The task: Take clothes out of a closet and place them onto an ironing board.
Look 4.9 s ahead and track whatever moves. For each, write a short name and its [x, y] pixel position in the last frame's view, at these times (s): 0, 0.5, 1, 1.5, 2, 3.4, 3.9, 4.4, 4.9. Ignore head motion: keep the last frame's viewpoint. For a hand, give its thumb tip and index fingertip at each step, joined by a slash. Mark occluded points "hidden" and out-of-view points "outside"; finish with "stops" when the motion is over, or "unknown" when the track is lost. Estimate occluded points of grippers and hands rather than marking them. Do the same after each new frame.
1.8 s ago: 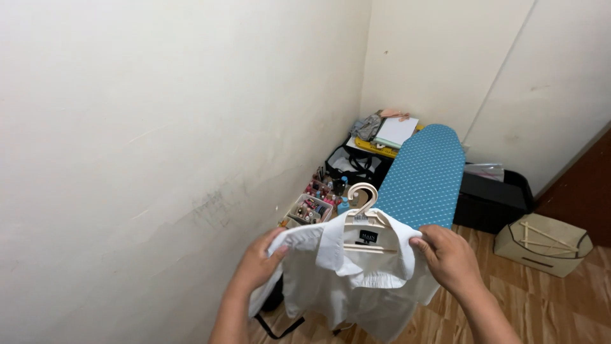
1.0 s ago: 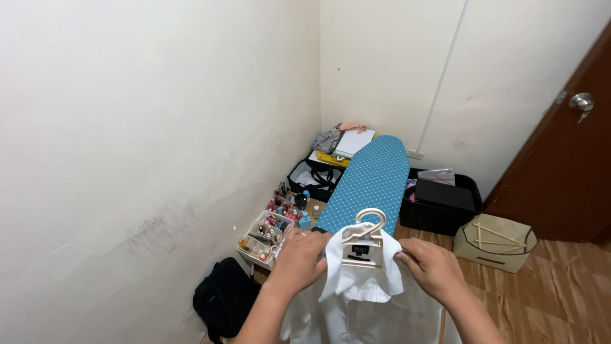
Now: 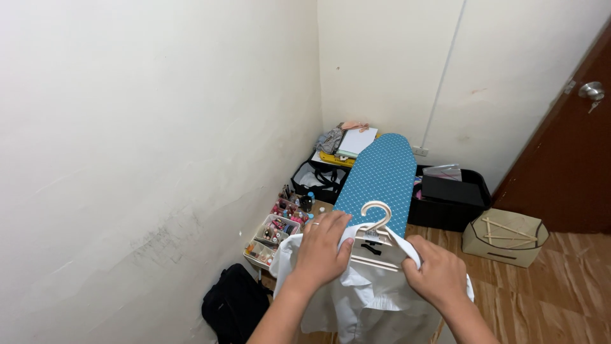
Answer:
white collared shirt on a cream hanger: [372, 298] [375, 295] [367, 287] [363, 290] [393, 329] outside outside outside [440, 343]
left hand: [348, 237]/[347, 217] [356, 238]/[356, 228] [349, 233]/[346, 223] [342, 240]/[341, 230] [312, 308]/[313, 303] [378, 308]/[379, 303] [392, 306]/[390, 301] [383, 312]/[386, 301] [358, 304]/[361, 297]
right hand: [409, 258]/[407, 245] [413, 235]/[414, 227] [390, 262]/[407, 259] [408, 246]/[412, 234] [447, 300]/[449, 291] [446, 319]/[444, 312] [460, 319]/[459, 313] [471, 318]/[471, 314] [466, 324]/[466, 320]

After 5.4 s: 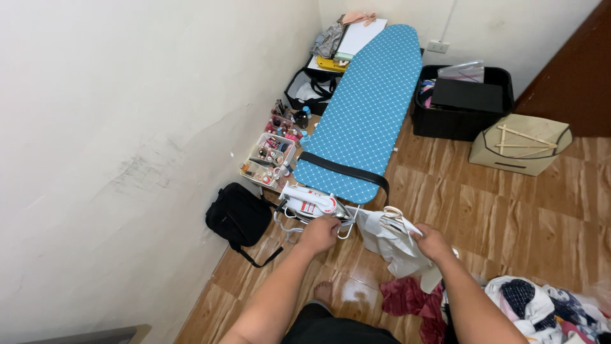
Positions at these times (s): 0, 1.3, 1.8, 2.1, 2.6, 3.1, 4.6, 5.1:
white collared shirt on a cream hanger: [396, 247] [366, 239] [370, 238] [388, 239] [415, 249] [427, 258] [424, 249] [410, 253]
left hand: [335, 228]/[338, 225] [317, 226]/[322, 224] [322, 226]/[326, 224] [340, 227]/[344, 225] [370, 229]/[380, 213] [394, 228]/[395, 226] [386, 227]/[390, 217] [395, 226]/[396, 218]
right hand: [410, 232]/[412, 229] [375, 223]/[376, 219] [384, 223]/[386, 221] [414, 231]/[415, 226] [437, 239]/[442, 239] [448, 240]/[458, 223] [474, 231]/[469, 225] [442, 227]/[439, 209]

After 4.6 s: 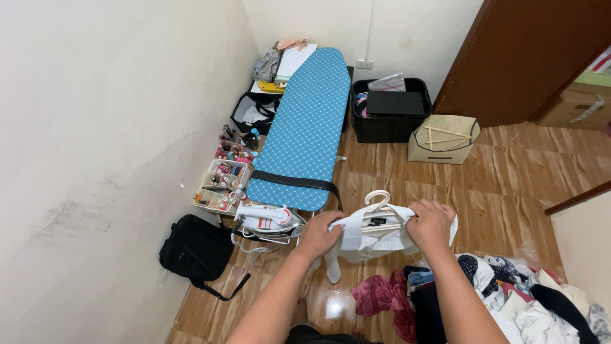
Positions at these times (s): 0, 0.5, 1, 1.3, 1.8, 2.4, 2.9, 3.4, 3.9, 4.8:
white collared shirt on a cream hanger: [377, 241] [365, 247] [368, 250] [373, 246] [374, 245] [366, 250] stops
left hand: [341, 227]/[343, 218] [348, 224]/[348, 217] [362, 224]/[355, 210] [360, 222]/[356, 210] [337, 231]/[335, 229] [327, 228]/[323, 226] [328, 230]/[325, 227] [326, 230]/[322, 227] [328, 233]/[326, 229] [304, 243]/[306, 238]
right hand: [414, 216]/[409, 212] [388, 218]/[383, 202] [382, 219]/[382, 206] [391, 217]/[393, 207] [390, 212]/[392, 199] [383, 217]/[385, 203] [384, 215]/[388, 206] [380, 213]/[385, 205] [383, 218]/[387, 211] [373, 233]/[374, 229]

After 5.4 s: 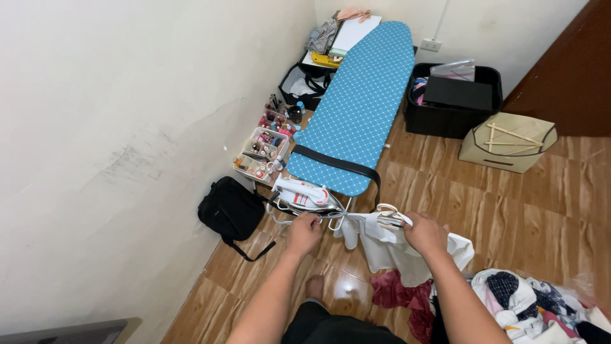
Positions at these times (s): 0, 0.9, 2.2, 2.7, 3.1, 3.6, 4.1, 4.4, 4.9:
white collared shirt on a cream hanger: [394, 247] [380, 231] [458, 230] [467, 160] [499, 126] [592, 84] [602, 71] [582, 67] [549, 56]
left hand: [317, 222]/[318, 219] [306, 210]/[308, 208] [436, 190]/[430, 189] [454, 121]/[450, 119] [482, 93]/[478, 90] [566, 49]/[559, 50] [572, 44]/[558, 46] [552, 42]/[541, 45] [520, 34]/[510, 37]
right hand: [404, 223]/[407, 219] [387, 219]/[391, 216] [492, 214]/[508, 205] [507, 150]/[522, 146] [542, 117]/[560, 112] outside outside [604, 45]/outside [584, 32]/[570, 28]

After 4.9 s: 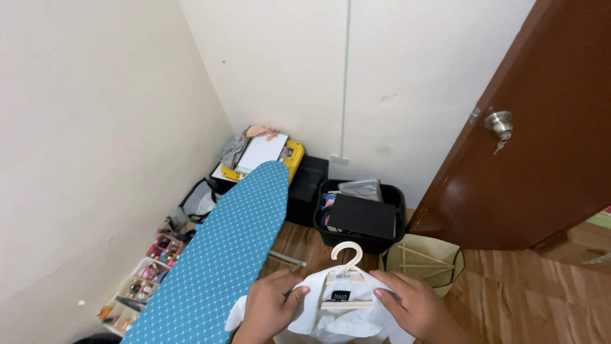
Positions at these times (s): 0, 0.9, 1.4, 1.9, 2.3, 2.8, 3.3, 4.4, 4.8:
white collared shirt on a cream hanger: [341, 320] [470, 248] [486, 213] [486, 196] [509, 191] [489, 179] [468, 186] [461, 173] [461, 173]
left hand: [308, 287]/[303, 282] [462, 204]/[454, 202] [466, 172]/[465, 169] [463, 164]/[460, 161] [479, 162]/[477, 163] [480, 144]/[478, 138] [465, 145]/[466, 141] [461, 222]/[447, 212] [423, 317]/[389, 308]
right hand: [376, 290]/[372, 270] [518, 216]/[515, 206] [531, 178]/[532, 173] [527, 164]/[523, 160] [549, 151]/[546, 147] [522, 143]/[520, 141] [505, 154]/[501, 149] [450, 222]/[436, 209] [403, 242]/[374, 246]

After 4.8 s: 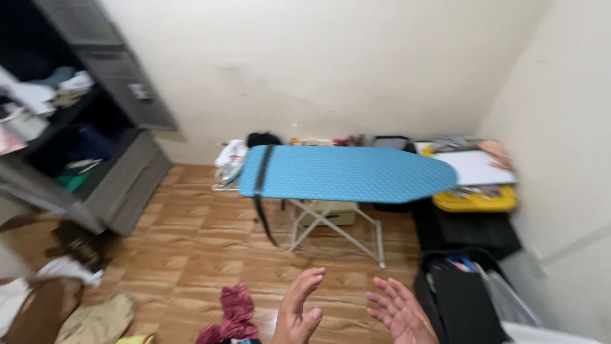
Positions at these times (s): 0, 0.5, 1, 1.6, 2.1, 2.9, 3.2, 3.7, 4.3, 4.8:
left hand: [320, 311]/[319, 279] [195, 242]/[188, 221] [137, 216]/[118, 211] [62, 174]/[57, 169] [72, 151]/[75, 150] [16, 94]/outside outside outside outside outside
right hand: [407, 310]/[391, 280] [284, 200]/[270, 191] [201, 165]/[183, 168] [123, 138]/[109, 139] [127, 123]/[117, 124] [70, 89]/[58, 88] [33, 74]/[22, 72] outside outside outside

